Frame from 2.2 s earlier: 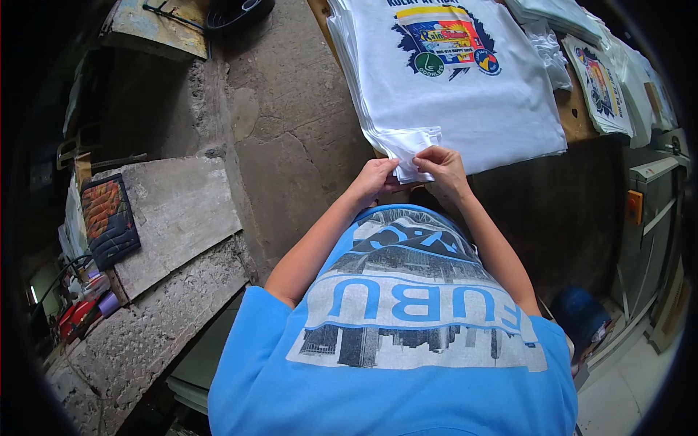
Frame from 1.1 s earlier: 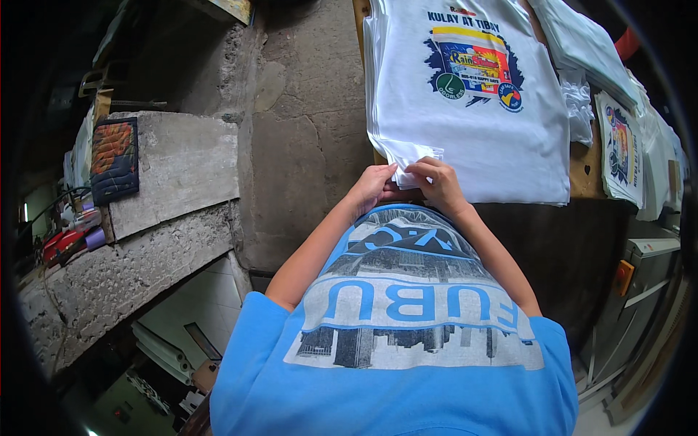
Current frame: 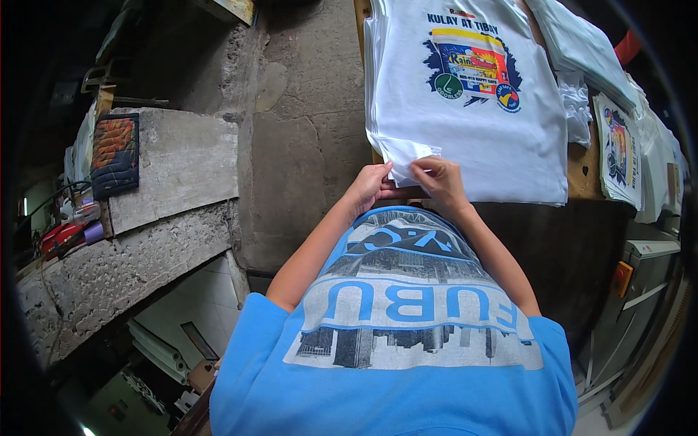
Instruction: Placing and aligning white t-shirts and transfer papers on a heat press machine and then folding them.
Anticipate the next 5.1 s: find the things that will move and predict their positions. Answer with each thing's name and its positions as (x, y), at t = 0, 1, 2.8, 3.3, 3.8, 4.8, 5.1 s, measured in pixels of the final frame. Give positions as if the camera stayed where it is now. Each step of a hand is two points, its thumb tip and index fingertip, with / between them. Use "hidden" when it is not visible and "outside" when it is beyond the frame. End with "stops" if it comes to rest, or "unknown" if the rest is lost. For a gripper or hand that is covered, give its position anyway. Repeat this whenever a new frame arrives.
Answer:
left hand: (390, 161)/(400, 171) (387, 161)/(398, 172) (387, 159)/(396, 174) (387, 166)/(395, 175) (386, 166)/(396, 174) (383, 162)/(392, 165) (381, 161)/(379, 166)
right hand: (417, 168)/(415, 164) (405, 188)/(404, 180) (409, 174)/(403, 169) (407, 179)/(403, 172) (412, 170)/(410, 166) (404, 170)/(406, 169) (402, 173)/(404, 174)

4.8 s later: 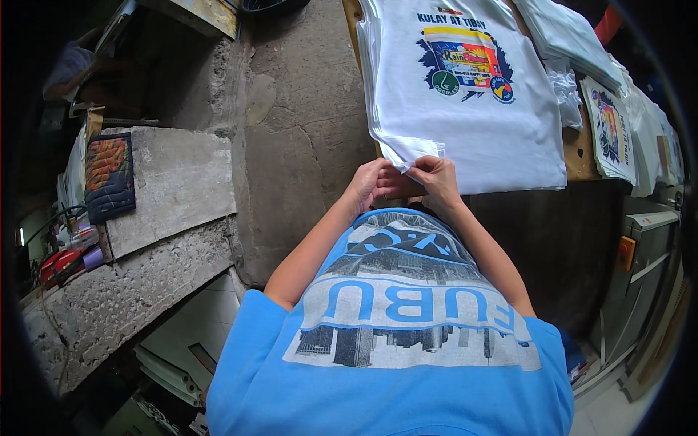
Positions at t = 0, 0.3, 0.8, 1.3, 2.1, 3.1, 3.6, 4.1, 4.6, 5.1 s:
stack of white printed t-shirts: (464, 89) (465, 88) (471, 87) (475, 88) (485, 90) (492, 87) (583, 106) (523, 67) (478, 58) (615, 40)
left hand: (389, 162)/(397, 165) (386, 161)/(385, 166) (390, 159)/(390, 166) (393, 167)/(383, 165) (391, 160)/(384, 160) (385, 171)/(369, 169) (342, 150)/(355, 150) (318, 35)/(336, 28) (358, 109)/(349, 121) (305, 19)/(321, 22)
right hand: (410, 168)/(411, 167) (408, 172)/(410, 172) (406, 171)/(405, 166) (417, 164)/(415, 161) (419, 161)/(420, 164) (544, 170)/(556, 171) (581, 170)/(578, 159) (588, 74)/(580, 68) (527, 130)/(528, 138) (609, 93)/(601, 88)

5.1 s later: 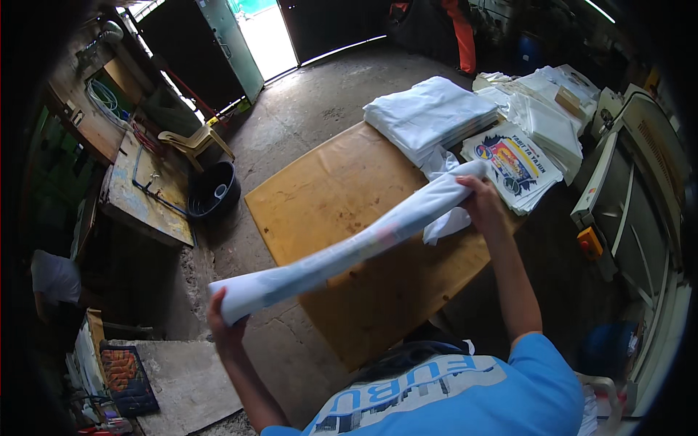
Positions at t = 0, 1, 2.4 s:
stack of white printed t-shirts: (354, 246) (446, 91) (438, 121)
crumpled white cloth scrap: (446, 225) (446, 225) (438, 291)
left hand: (222, 288)/(235, 281) (408, 142)/(404, 154) (374, 361)/(373, 357)
right hand: (463, 177)/(459, 173) (489, 99)/(494, 101) (414, 311)/(406, 311)

